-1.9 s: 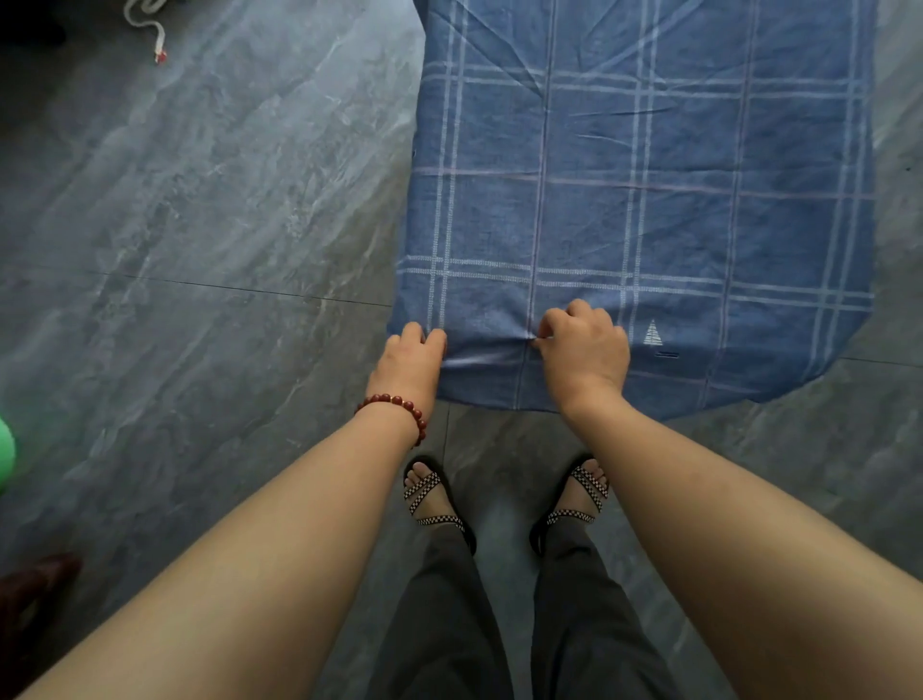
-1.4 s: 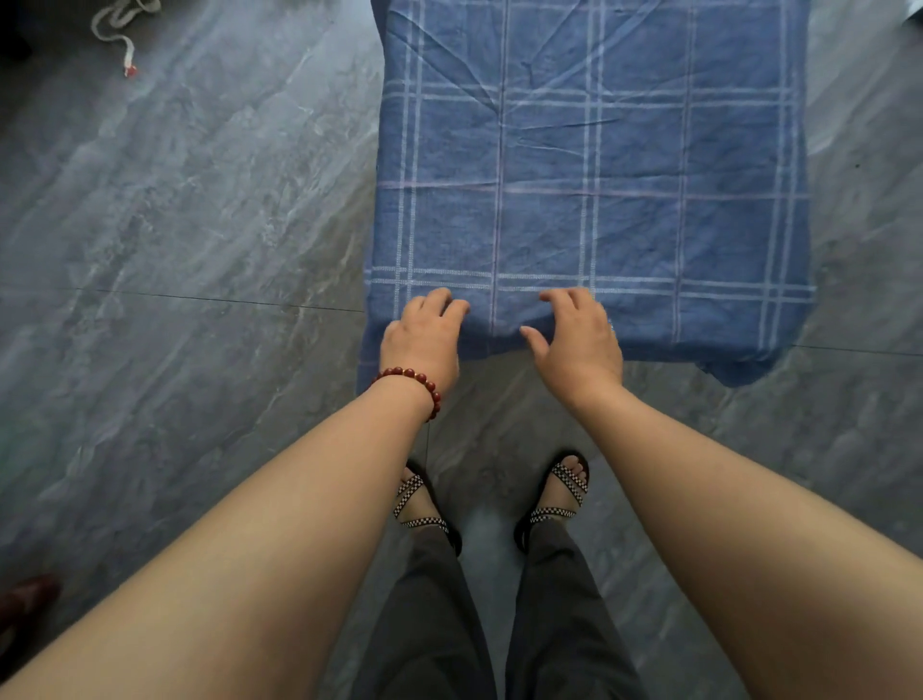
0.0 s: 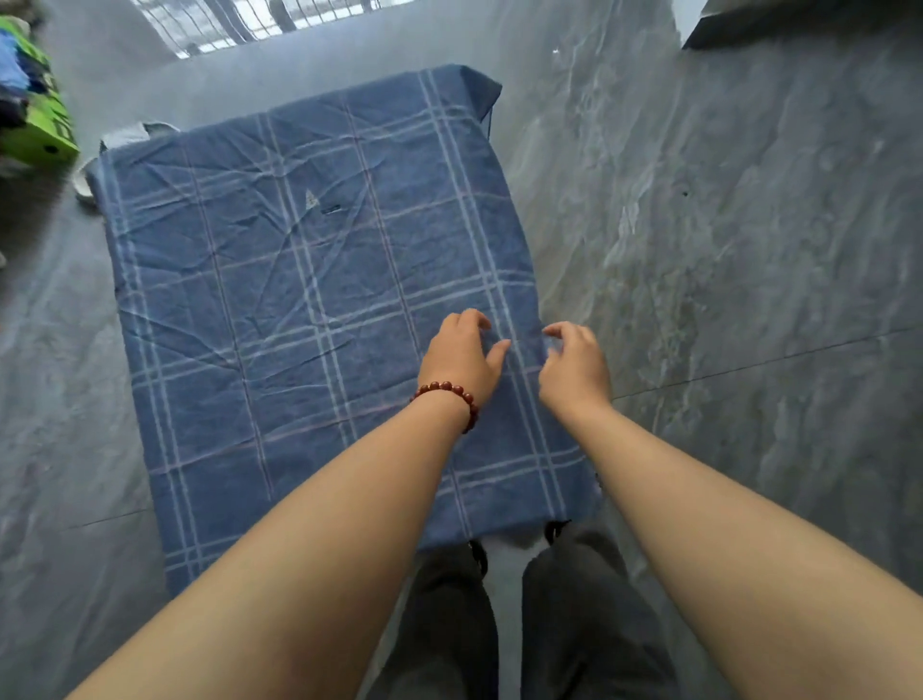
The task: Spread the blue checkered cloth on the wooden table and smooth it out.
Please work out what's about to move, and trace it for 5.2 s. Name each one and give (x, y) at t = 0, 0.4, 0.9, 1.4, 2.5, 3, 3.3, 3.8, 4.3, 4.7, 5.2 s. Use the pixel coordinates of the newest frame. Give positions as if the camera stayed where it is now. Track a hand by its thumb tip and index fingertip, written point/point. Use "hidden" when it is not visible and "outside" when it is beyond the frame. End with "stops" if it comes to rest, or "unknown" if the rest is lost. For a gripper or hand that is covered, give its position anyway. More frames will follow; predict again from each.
left hand: (505, 337)/(486, 325) (510, 324)/(493, 330) (514, 296)/(491, 308) (492, 295)/(499, 309) (500, 271)/(489, 307) (500, 277)/(490, 285) (531, 226)/(498, 256) (498, 248)/(501, 259) (487, 247)/(482, 247) (503, 239)/(505, 242) (506, 239)/(508, 233)
right hand: (553, 352)/(549, 330) (527, 347)/(530, 367) (527, 338)/(557, 338) (508, 287)/(508, 302) (500, 301)/(489, 319) (537, 259)/(506, 282) (520, 277)/(500, 279) (484, 260)/(470, 266) (475, 203)/(434, 229) (469, 212)/(442, 223) (474, 224)/(451, 232)

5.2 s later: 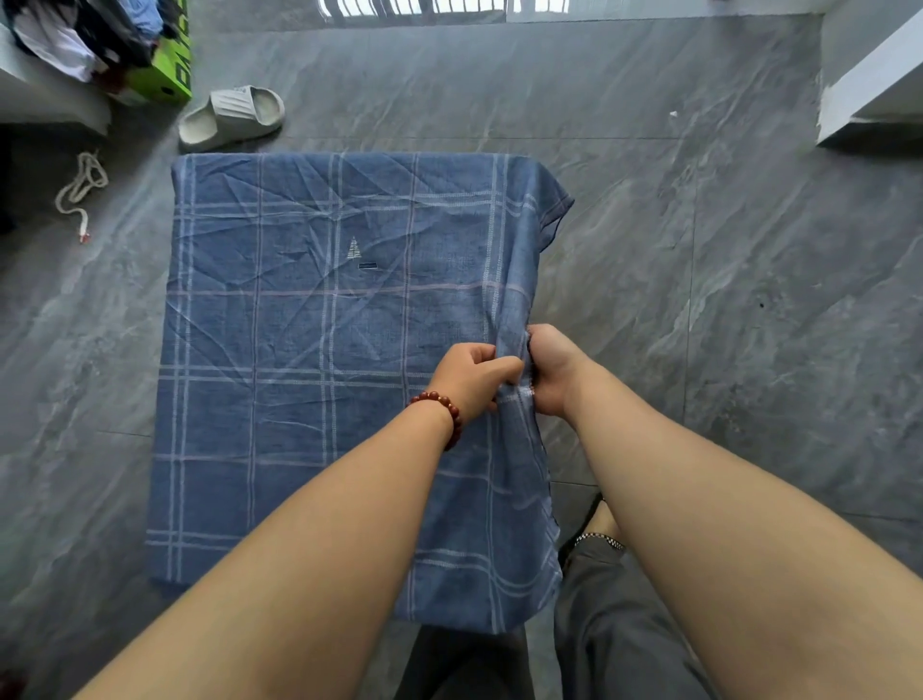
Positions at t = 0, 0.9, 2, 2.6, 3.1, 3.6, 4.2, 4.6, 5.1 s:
blue checkered cloth: (349, 378) (354, 372) (356, 372) (356, 376) (347, 381) (344, 389) (340, 423) stops
left hand: (519, 374)/(518, 378) (522, 365)/(522, 376) (496, 370)/(475, 305) (480, 435)/(481, 340) (461, 458)/(435, 351) (424, 476)/(406, 381) (399, 595)/(378, 513) (299, 668)/(269, 554) unknown
right hand: (499, 337)/(471, 345) (523, 316)/(504, 322) (517, 320)/(537, 312) (553, 350)/(555, 361) (489, 376)/(505, 321) (451, 433)/(461, 376) (433, 571)/(444, 522) (319, 679)/(341, 601) unknown

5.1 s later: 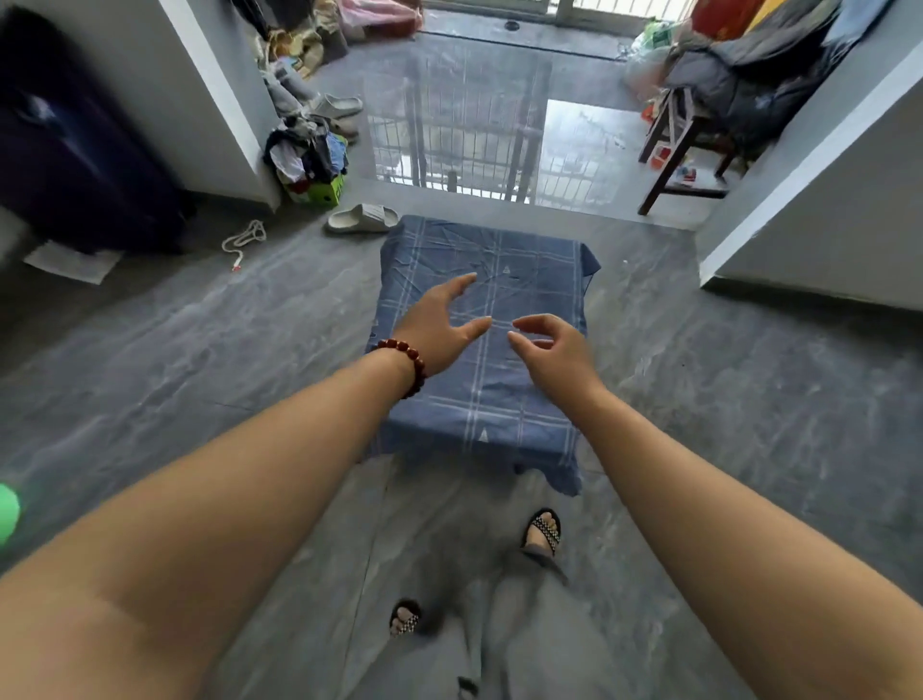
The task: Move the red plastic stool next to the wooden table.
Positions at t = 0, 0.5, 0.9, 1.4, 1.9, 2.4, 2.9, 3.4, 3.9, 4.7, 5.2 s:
left hand: (491, 318)/(474, 270) (457, 255)/(455, 221) (572, 233)/(598, 228) outside outside outside outside outside unknown
right hand: (506, 331)/(511, 322) (469, 295)/(482, 268) (643, 299)/(657, 279) outside outside outside outside outside unknown

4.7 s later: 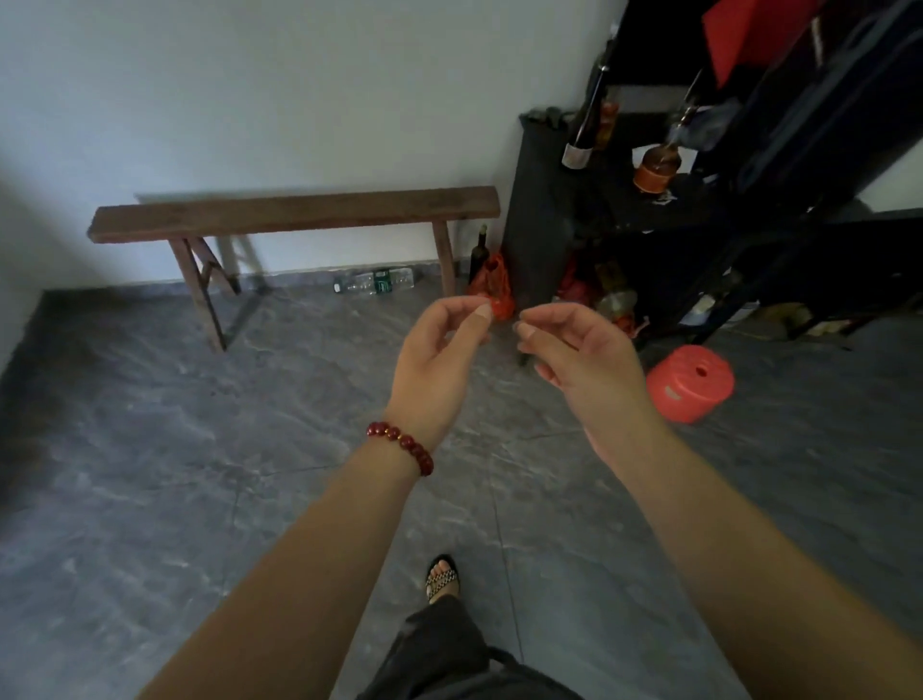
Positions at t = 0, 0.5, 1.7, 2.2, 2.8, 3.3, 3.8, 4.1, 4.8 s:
left hand: (483, 305)/(494, 302) (592, 228)/(601, 232) (893, 98)/(901, 98) outside outside outside/(922, 159) (836, 252)/(836, 246) (777, 297)/(772, 296) (714, 368)/(705, 360)
right hand: (512, 326)/(520, 317) (619, 242)/(628, 230) outside outside outside outside (836, 252)/(842, 245) (774, 311)/(780, 304) (709, 368)/(703, 365)

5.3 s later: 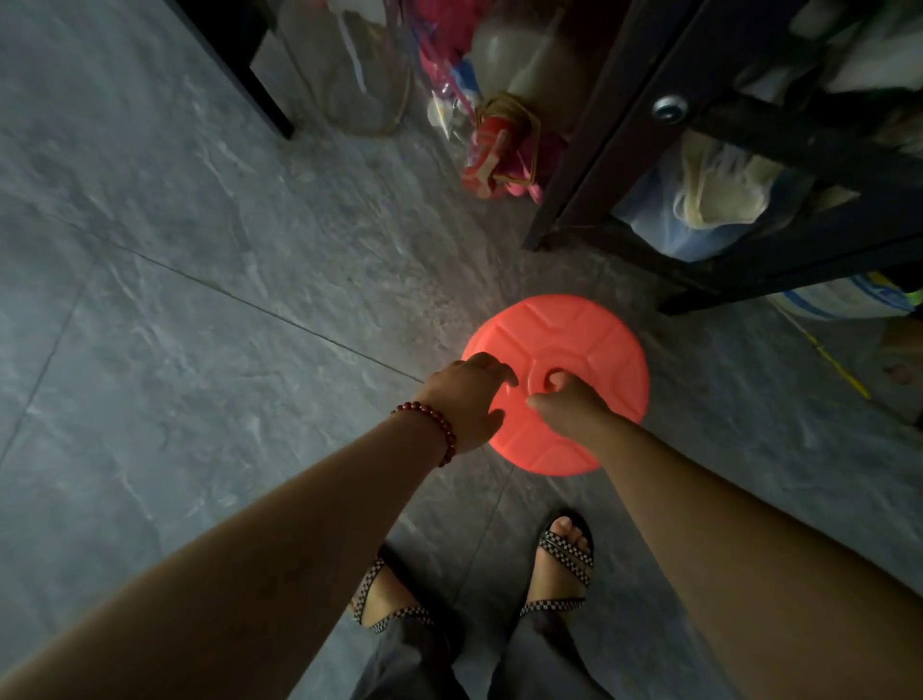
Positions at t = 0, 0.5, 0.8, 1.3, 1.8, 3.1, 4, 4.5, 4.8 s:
red plastic stool: (555, 384) (554, 384) (573, 343) hidden hidden hidden hidden hidden hidden
left hand: (502, 409)/(516, 375) (485, 395)/(501, 346) (472, 359)/(459, 243) unknown
right hand: (528, 398)/(539, 390) (496, 402)/(537, 382) (462, 387)/(573, 389) unknown

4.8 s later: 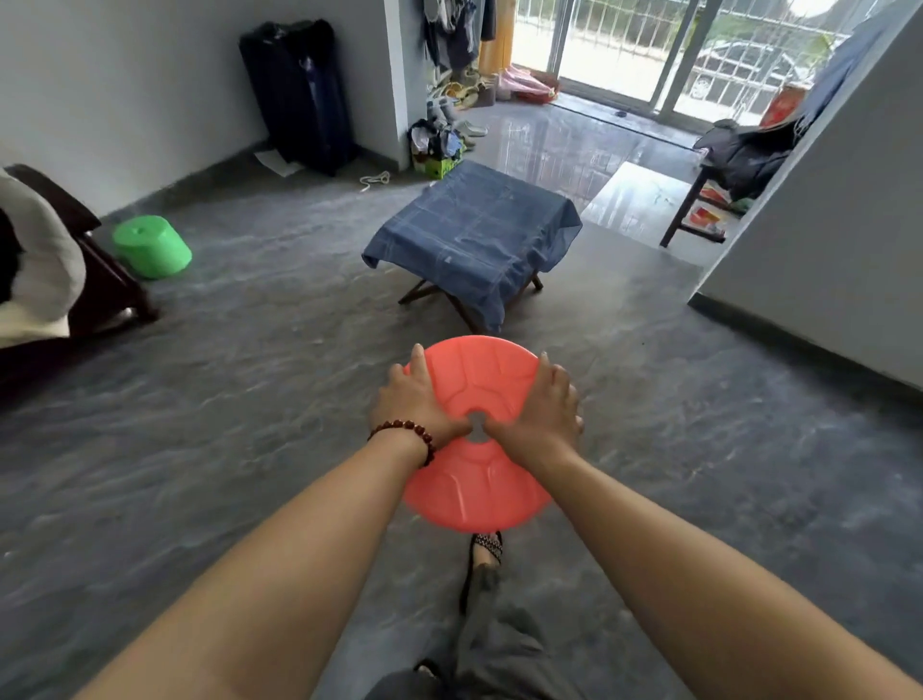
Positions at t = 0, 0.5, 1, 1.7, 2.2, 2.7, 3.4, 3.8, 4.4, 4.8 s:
red plastic stool: (477, 432) (474, 302) (405, 240) (302, 168) (292, 123) (289, 98) (280, 68) (294, 68) (347, 67) (364, 92)
left hand: (483, 423)/(417, 342) (475, 290)/(418, 240) (405, 229)/(357, 188) (301, 155)/(257, 126) (291, 110)/(255, 84) (286, 89)/(257, 64) (279, 60)/(270, 35) (293, 62)/(289, 39) (346, 61)/(345, 42) (365, 88)/(364, 71)
right hand: (472, 414)/(547, 352) (467, 284)/(523, 239) (397, 223)/(446, 189) (293, 154)/(338, 129) (289, 114)/(327, 93) (287, 89)/(321, 69) (282, 61)/(319, 47) (297, 61)/(332, 48) (350, 62)/(384, 54) (368, 88)/(399, 85)

